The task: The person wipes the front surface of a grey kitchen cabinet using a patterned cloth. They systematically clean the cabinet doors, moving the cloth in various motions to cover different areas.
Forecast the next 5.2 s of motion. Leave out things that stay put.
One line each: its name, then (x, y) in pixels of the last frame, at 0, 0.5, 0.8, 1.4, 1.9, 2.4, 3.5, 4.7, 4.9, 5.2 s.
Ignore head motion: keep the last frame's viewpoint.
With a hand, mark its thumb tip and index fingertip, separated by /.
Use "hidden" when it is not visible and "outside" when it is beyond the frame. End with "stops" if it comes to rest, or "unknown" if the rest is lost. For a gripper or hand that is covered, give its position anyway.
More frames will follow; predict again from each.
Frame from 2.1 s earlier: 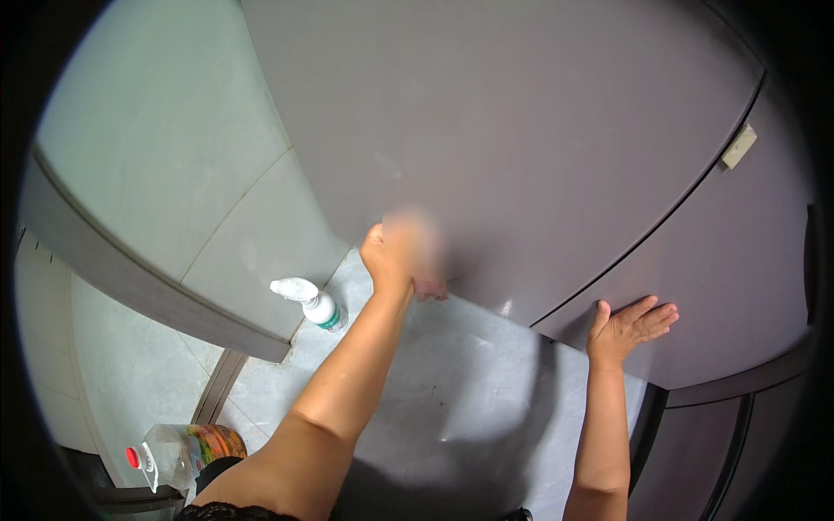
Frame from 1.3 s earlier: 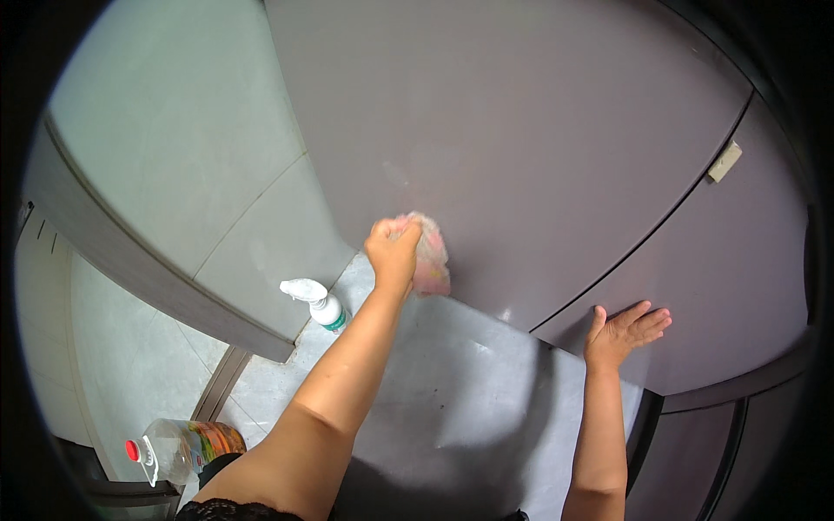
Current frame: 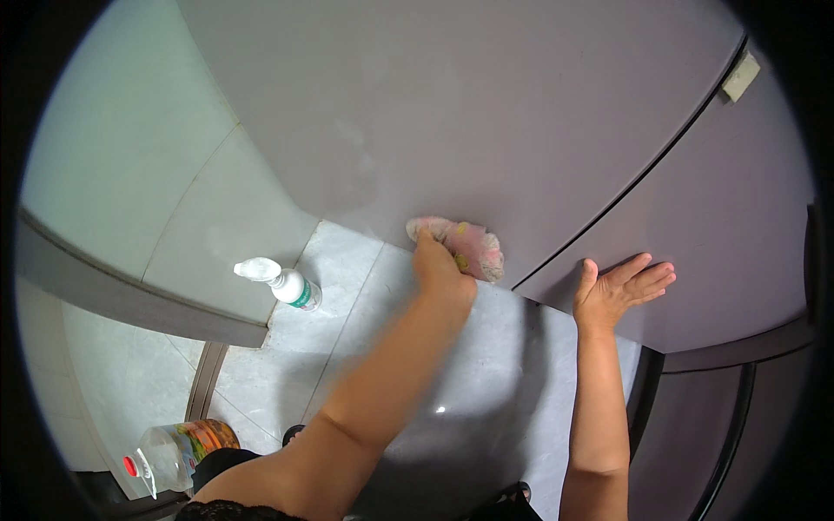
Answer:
pink and grey patterned cloth: (465, 245) (437, 273) (450, 274) (493, 274) (500, 280) (503, 282) (496, 283) (518, 265) (589, 199) (515, 276)
left hand: (427, 233)/(437, 222) (392, 248)/(403, 244) (429, 250)/(437, 250) (489, 288)/(491, 271) (494, 290)/(498, 279) (499, 288)/(499, 280) (489, 294)/(494, 284) (512, 274)/(523, 263) (568, 214)/(588, 194) (512, 277)/(523, 270)

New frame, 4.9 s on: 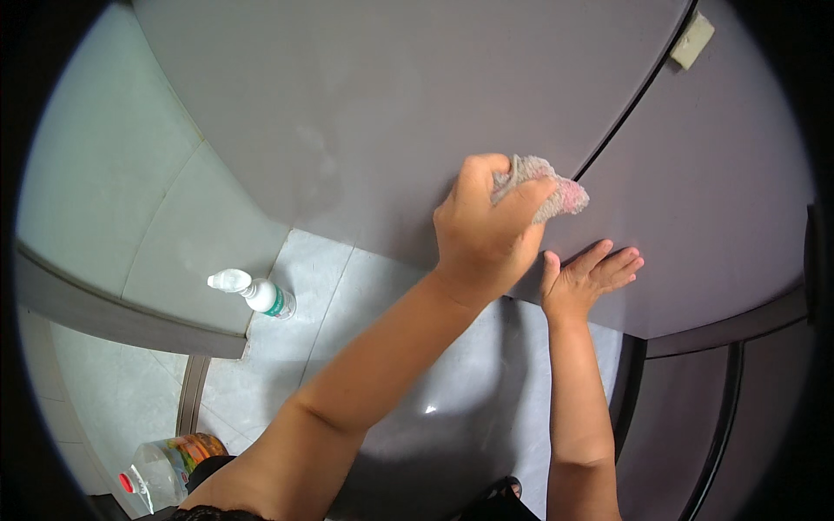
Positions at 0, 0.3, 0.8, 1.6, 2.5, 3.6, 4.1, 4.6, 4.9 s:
pink and grey patterned cloth: (543, 189) (480, 272) (506, 249) (425, 266) (435, 215) (450, 284) (441, 288) (444, 282) (441, 277)
left hand: (524, 205)/(540, 183) (478, 273)/(487, 265) (493, 258)/(505, 246) (425, 275)/(427, 261) (434, 221)/(436, 203) (442, 258)/(443, 270) (435, 256)/(436, 269) (433, 252)/(435, 263) (433, 247)/(435, 257)

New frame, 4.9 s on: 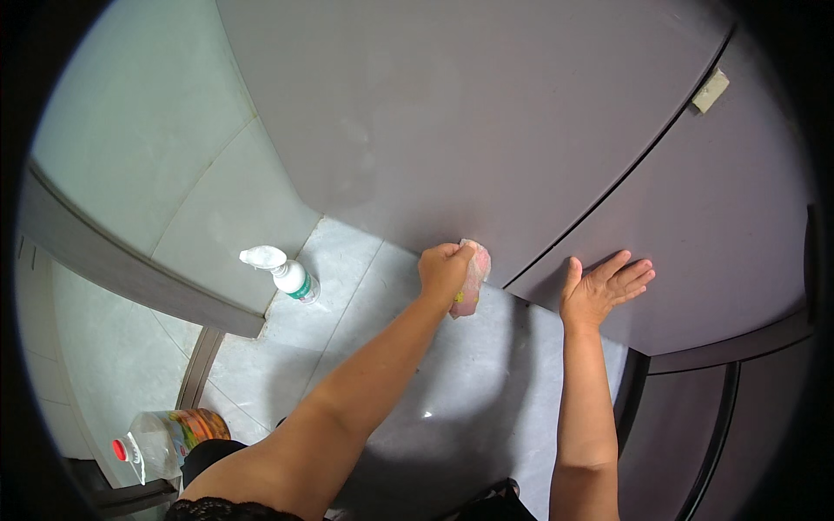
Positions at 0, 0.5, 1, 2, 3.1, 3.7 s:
pink and grey patterned cloth: (472, 276) (512, 264) (515, 273) (500, 278) (534, 229) (528, 237)
left hand: (468, 247)/(467, 257) (503, 228)/(497, 240) (509, 241)/(500, 259) (496, 246)/(487, 265) (535, 181)/(529, 206) (520, 191)/(497, 221)

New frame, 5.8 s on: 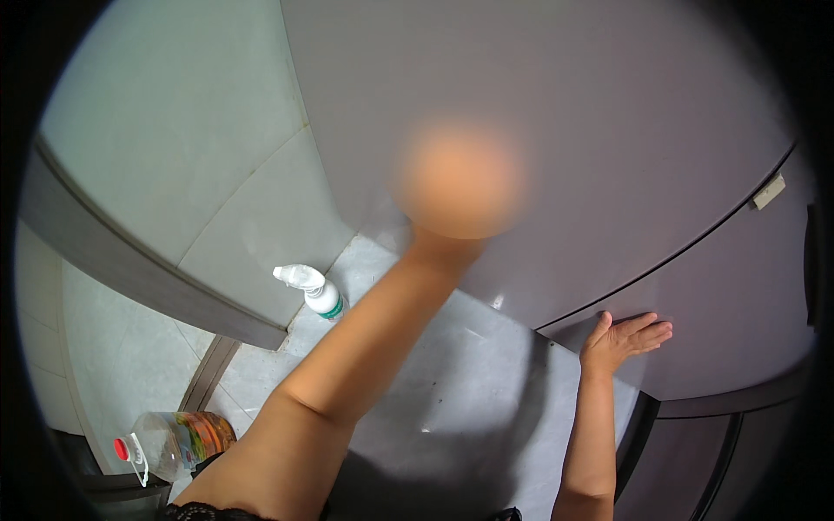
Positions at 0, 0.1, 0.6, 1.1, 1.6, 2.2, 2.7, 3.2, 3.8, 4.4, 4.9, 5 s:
pink and grey patterned cloth: hidden hidden (475, 251) (461, 180) (544, 243) (484, 276) (403, 221) (459, 304) (527, 342) (420, 267) (359, 230) (362, 232)
left hand: (492, 165)/(501, 163) (488, 177)/(494, 175) (482, 159)/(473, 145) (473, 147)/(465, 134) (546, 246)/(551, 235) (486, 295)/(490, 286) (367, 205)/(363, 203) (424, 279)/(449, 274) (499, 308)/(507, 303) (421, 253)/(426, 259) (340, 221)/(348, 211) (338, 223)/(347, 211)
right hand: (605, 314)/(657, 318) (604, 313)/(657, 316) (603, 313)/(655, 315) (603, 312)/(655, 314) (600, 310)/(652, 312) (599, 311)/(652, 313) (599, 313)/(654, 317) (599, 316)/(655, 317) (616, 371)/(654, 358) (609, 378)/(646, 359) (592, 383)/(622, 354) (587, 384)/(616, 355)

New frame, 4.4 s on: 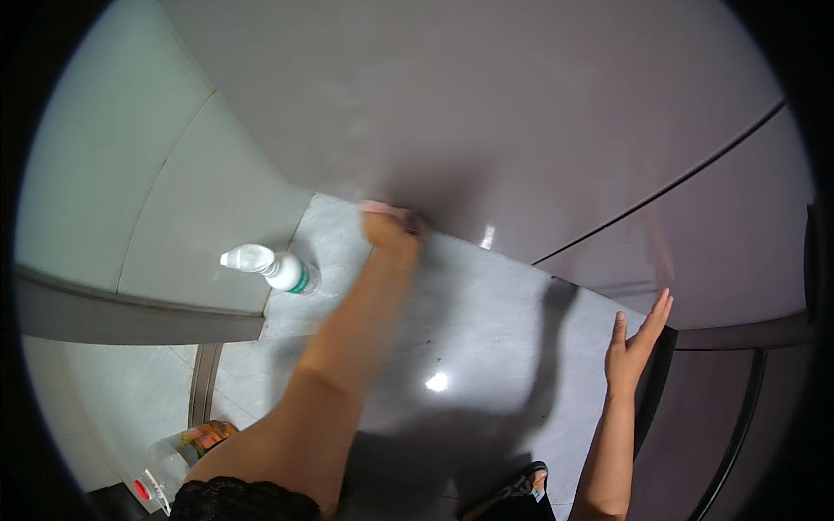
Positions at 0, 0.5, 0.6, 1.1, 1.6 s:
pink and grey patterned cloth: (396, 215) (323, 187) (326, 188) (543, 301) (493, 284)
left hand: (394, 199)/(402, 205) (300, 183)/(309, 169) (298, 184)/(306, 170) (516, 262)/(515, 265) (488, 252)/(476, 255)
right hand: (626, 320)/(666, 296) (609, 326)/(639, 292) (603, 328)/(632, 293) (597, 331)/(625, 297) (576, 335)/(600, 305)

